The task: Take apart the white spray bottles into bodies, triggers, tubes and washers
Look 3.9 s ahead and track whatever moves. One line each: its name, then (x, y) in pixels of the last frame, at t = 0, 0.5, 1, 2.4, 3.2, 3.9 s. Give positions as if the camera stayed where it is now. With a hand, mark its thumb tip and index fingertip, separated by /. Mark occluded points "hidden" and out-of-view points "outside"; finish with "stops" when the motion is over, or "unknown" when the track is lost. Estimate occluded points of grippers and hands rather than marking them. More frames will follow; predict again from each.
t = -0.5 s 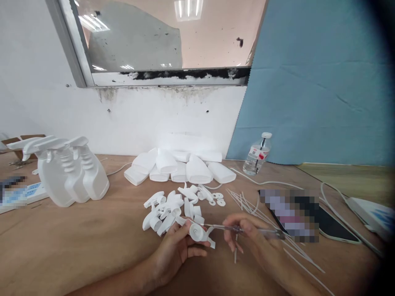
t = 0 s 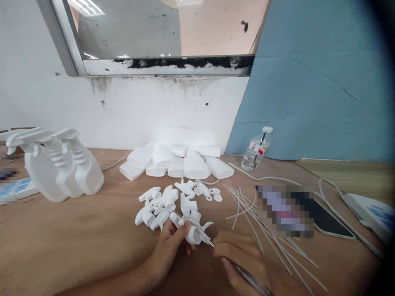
clear-handled screwdriver: (242, 272) (242, 272) (244, 252) (246, 266) (236, 269) (253, 221)
white spray trigger head: (192, 232) (191, 233) (195, 251) (191, 233) (186, 240) (189, 238)
small white washer: hidden hidden hidden hidden (189, 237) (222, 191)
left hand: (190, 220)/(189, 229) (191, 222)/(189, 232) (200, 236)/(197, 244) (190, 222)/(189, 231) (187, 221)/(191, 235) (189, 218)/(190, 233)
right hand: (225, 259)/(218, 266) (218, 252)/(223, 270) (229, 250)/(241, 271) (222, 252)/(229, 269) (216, 261)/(201, 247) (235, 205)/(223, 198)

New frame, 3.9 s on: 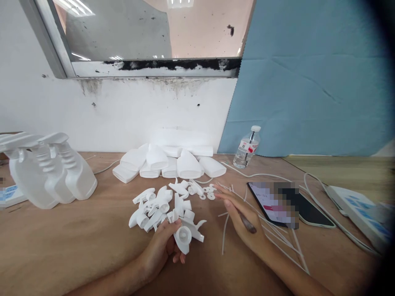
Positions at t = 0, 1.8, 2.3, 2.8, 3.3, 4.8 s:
clear-handled screwdriver: (242, 217) (236, 215) (239, 218) (233, 230) (221, 229) (257, 193)
white spray trigger head: (183, 237) (179, 254) stops
white spray bottle body: (81, 178) (78, 175) (110, 174) (164, 205) (163, 201) (142, 151)
white spray trigger head: (55, 140) (53, 140) (130, 150) (224, 261) (220, 248) (270, 192)
small white washer: (213, 189) (214, 204) stops
left hand: (181, 218)/(183, 232) (91, 189)/(78, 195) (104, 189)/(94, 184) (139, 206)/(141, 198) (134, 207)/(137, 196) (130, 148)/(130, 150)
right hand: (225, 203)/(215, 196) (221, 202)/(213, 204) (225, 203)/(217, 203) (217, 225)/(210, 213) (207, 226)/(200, 219) (252, 186)/(254, 181)

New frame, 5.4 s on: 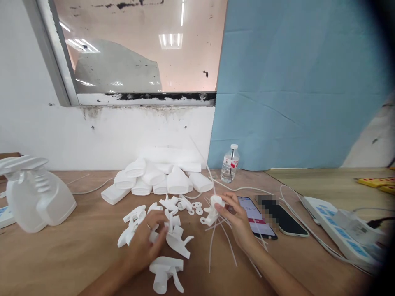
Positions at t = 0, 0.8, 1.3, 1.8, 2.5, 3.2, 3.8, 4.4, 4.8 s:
clear-handled screwdriver: (230, 209) (201, 255) (239, 192) (232, 196) (219, 202) (200, 227) (200, 243) (197, 240) (192, 248)
white spray trigger head: (214, 210) (179, 261) (172, 273) outside (181, 229) (171, 238) (171, 235) (169, 237) (173, 236)
thin white dip tube: (206, 164) (232, 201) (254, 233) hidden hidden hidden hidden hidden hidden
left hand: (163, 226)/(166, 221) (178, 267)/(179, 244) (172, 277)/(175, 260) outside (176, 224)/(180, 224) (172, 217)/(171, 227) (170, 218)/(170, 226) (171, 217)/(171, 230) (170, 216)/(172, 226)
right hand: (216, 204)/(214, 198) (186, 256)/(183, 254) (227, 201)/(226, 205) unknown

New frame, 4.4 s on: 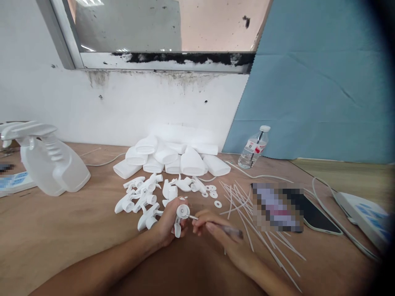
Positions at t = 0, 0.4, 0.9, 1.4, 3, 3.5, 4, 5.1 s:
clear-handled screwdriver: (219, 226) (211, 233) (173, 270) (214, 286) hidden hidden (214, 230) (248, 200)
white spray trigger head: (181, 215) (186, 215) (188, 200) (173, 209) (206, 221) stops
white spray bottle body: (43, 168) (43, 168) (43, 168) (43, 168) (42, 168) (45, 163) (102, 167) (177, 197)
white spray trigger head: (18, 132) (18, 132) (18, 132) (18, 132) (16, 133) (17, 132) (84, 111) (238, 203)
small white washer: (183, 211) (189, 210) (149, 294) (195, 235) (203, 198) stops
left hand: (187, 199)/(186, 211) (187, 197)/(187, 207) (183, 198)/(187, 192) (171, 218)/(178, 199) (76, 179)/(66, 174) (82, 182)/(64, 189) (100, 183)/(95, 184) (153, 209)/(155, 194)
right hand: (206, 227)/(195, 228) (202, 226)/(189, 216) outside (202, 246)/(192, 247) unknown

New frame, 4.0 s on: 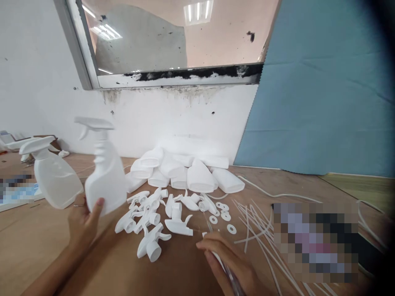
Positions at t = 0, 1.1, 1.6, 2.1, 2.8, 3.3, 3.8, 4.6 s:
clear-handled screwdriver: (227, 270) (269, 230) (284, 247) (336, 220) (287, 236) (266, 244) (244, 252) (242, 263)
white spray bottle body: (106, 181) (181, 220) (177, 208) (168, 168) (181, 157) stops
white spray trigger head: (94, 127) (256, 237) (253, 230) (305, 202) (260, 219) (220, 266) (206, 270) (207, 271)
thin white dip tube: hidden hidden hidden (265, 167) (241, 201) (201, 221) (255, 216) hidden
left hand: (103, 198)/(98, 198) (155, 232)/(157, 214) (144, 188)/(144, 192) (152, 169)/(157, 176) (173, 192)/(179, 201) (216, 251)/(237, 253) outside/(229, 280) outside
right hand: (214, 250)/(201, 246) (240, 224)/(239, 221) (247, 237)/(251, 227) (294, 203)/(317, 204) (256, 220)/(266, 216) unknown

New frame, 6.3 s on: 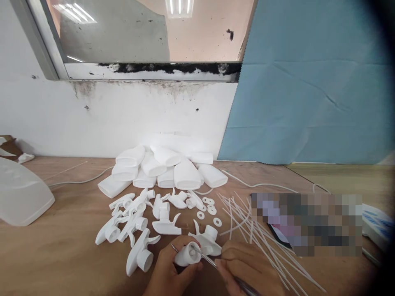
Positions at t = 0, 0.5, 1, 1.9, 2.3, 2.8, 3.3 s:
clear-handled screwdriver: (225, 274) hidden hidden (230, 248) (234, 251) (234, 253) (257, 222)
white spray trigger head: (188, 255) (192, 262) (191, 260) (198, 266) (201, 279) (200, 282) (200, 277)
small white washer: hidden hidden hidden (197, 258) (206, 275) (217, 239) (225, 214)
left hand: (202, 263)/(200, 251) (207, 274)/(205, 256) (207, 273)/(204, 256) (208, 282)/(210, 272) outside/(221, 287) outside/(212, 289) outside/(211, 284)

